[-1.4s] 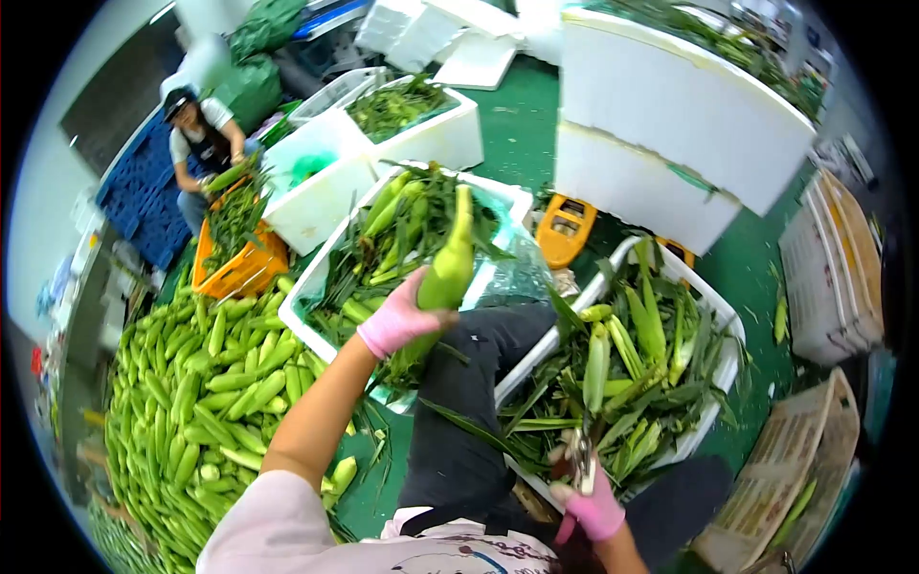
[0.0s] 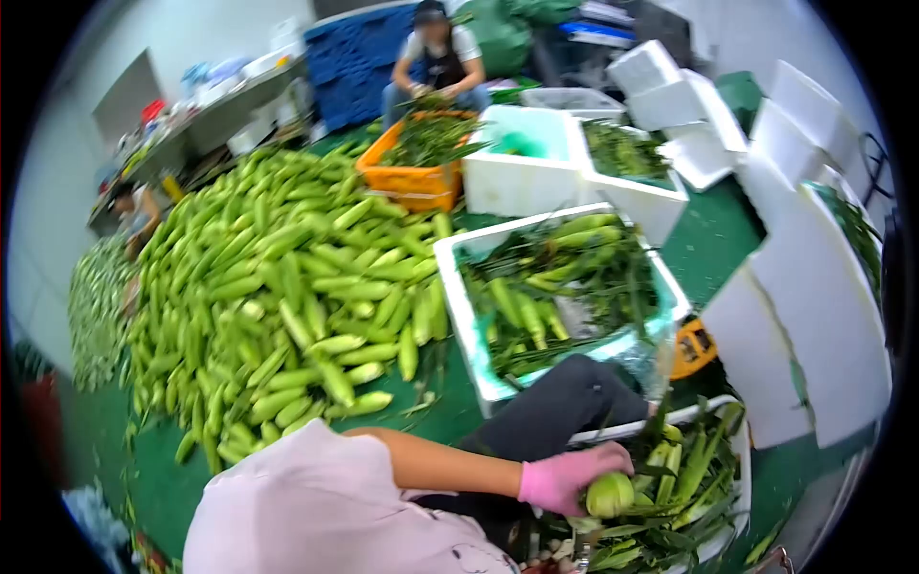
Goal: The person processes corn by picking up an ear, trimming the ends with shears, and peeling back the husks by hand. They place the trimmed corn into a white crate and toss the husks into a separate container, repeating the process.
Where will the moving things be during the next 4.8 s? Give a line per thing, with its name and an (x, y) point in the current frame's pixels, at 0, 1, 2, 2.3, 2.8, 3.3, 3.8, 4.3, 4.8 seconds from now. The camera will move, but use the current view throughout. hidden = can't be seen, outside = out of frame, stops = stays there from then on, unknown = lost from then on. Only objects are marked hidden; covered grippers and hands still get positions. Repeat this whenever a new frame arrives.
green ear of corn: (609, 495) hidden hidden outside (634, 523) (582, 535) (591, 533) (608, 547) (604, 557)
red-handled metal shears: (582, 545) hidden hidden outside outside outside outside outside outside

